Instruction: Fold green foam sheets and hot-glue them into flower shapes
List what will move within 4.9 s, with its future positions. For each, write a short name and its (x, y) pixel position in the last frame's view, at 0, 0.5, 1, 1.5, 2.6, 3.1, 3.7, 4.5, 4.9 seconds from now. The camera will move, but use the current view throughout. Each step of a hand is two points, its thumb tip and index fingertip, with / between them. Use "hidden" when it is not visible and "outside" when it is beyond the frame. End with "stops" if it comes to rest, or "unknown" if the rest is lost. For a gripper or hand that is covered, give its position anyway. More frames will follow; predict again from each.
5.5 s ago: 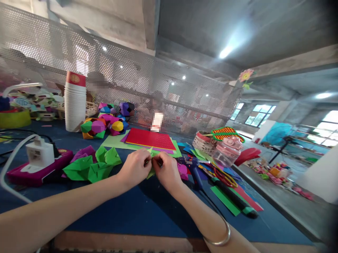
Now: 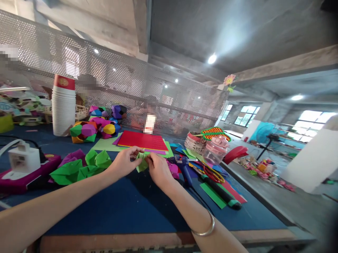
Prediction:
left hand: (143, 159)/(144, 154) (141, 160)/(141, 161) (140, 161)/(142, 161) (141, 160)/(141, 161) (143, 158)/(139, 160) (142, 156)/(139, 157) (141, 155)/(138, 156) (141, 157)/(134, 159) (140, 158)/(136, 159)
right hand: (148, 159)/(146, 162) (145, 161)/(145, 157) (148, 158)/(145, 160) (148, 157)/(147, 158) (155, 153)/(152, 150) (154, 153)/(154, 146) (153, 155)/(150, 143) (194, 166)/(200, 158) (174, 166)/(177, 167)

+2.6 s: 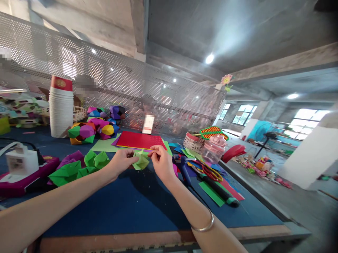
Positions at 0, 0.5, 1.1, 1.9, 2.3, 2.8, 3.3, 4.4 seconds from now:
blue hot glue gun: (181, 163) (181, 163) (181, 163) (181, 163) (179, 161) (161, 153) (158, 162) (156, 166)
left hand: (142, 158)/(139, 160) (141, 156)/(138, 157) (140, 155)/(137, 156) (140, 157)/(134, 159) (139, 158)/(135, 160) (137, 156)/(137, 157) (140, 157)/(137, 158) (135, 157)/(129, 159)
right hand: (155, 153)/(151, 150) (153, 153)/(153, 146) (152, 154)/(149, 143) (192, 165)/(198, 157) (173, 166)/(176, 166) (157, 153)/(158, 155) (154, 164)/(157, 164) (153, 168)/(155, 169)

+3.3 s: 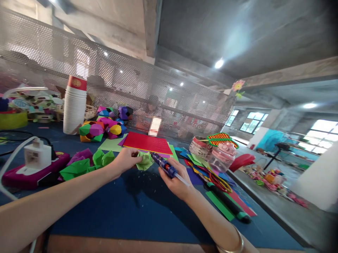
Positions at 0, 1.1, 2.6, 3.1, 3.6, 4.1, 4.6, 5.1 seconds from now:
blue hot glue gun: (166, 167) (164, 171) (163, 171) (164, 171) (185, 165) (186, 168) stops
left hand: (147, 159)/(144, 160) (142, 159)/(136, 161) (143, 159)/(135, 161) (142, 158)/(135, 160) (143, 158)/(137, 160) (145, 159)/(143, 160) (146, 160)/(147, 162) (148, 165)/(148, 166)
right hand: (161, 169)/(164, 169) (160, 172)/(162, 174) (161, 173)/(163, 175) (161, 173)/(164, 174) (178, 167)/(179, 166) (201, 165)/(206, 156) (149, 156)/(151, 162) (148, 165)/(149, 167)

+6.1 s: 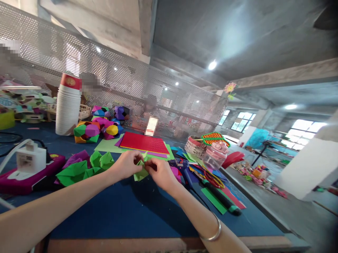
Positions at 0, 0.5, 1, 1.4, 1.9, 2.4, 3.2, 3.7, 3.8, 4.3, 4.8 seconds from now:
light green folded foam flower piece: (142, 167) (143, 169) (143, 161) (146, 164) (146, 165) (146, 168) (149, 163) (148, 166) stops
left hand: (141, 167)/(143, 163) (141, 167)/(146, 163) (140, 156)/(146, 153) (142, 161)/(147, 158) (141, 164)/(146, 159) (148, 172)/(149, 166) (150, 164)/(147, 165) (145, 166)/(143, 168) stops
right hand: (146, 167)/(143, 167) (148, 166)/(144, 166) (145, 164)/(147, 172) (152, 164)/(151, 169) (152, 164)/(150, 166) (151, 166)/(149, 163) (156, 162)/(156, 158) (152, 166)/(150, 163) (152, 166)/(150, 163) (150, 167)/(148, 165) (151, 166)/(150, 166)

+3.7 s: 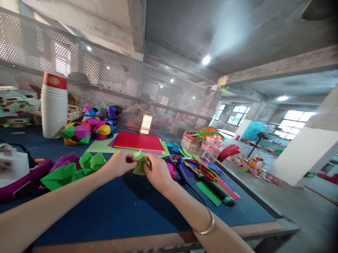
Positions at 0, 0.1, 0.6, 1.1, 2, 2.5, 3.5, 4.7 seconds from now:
left hand: (138, 164)/(136, 166) (136, 165)/(136, 166) (136, 164)/(138, 165) (138, 163)/(137, 167) (138, 163)/(138, 166) (135, 157)/(135, 160) (140, 163)/(144, 160) (146, 165)/(145, 167)

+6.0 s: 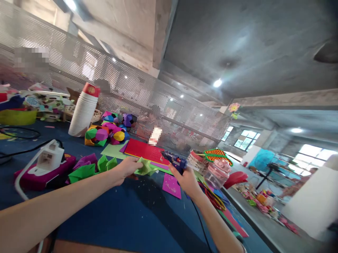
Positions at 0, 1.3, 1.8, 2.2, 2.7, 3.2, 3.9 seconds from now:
blue hot glue gun: (176, 161) (164, 176) (165, 176) (165, 175) (164, 175) (183, 177) (182, 181)
right hand: (171, 166)/(169, 167) (160, 180)/(160, 177) (160, 180)/(160, 177) (161, 180)/(160, 177) (161, 181)/(160, 179) (176, 178)/(175, 177) (178, 161)/(175, 161)

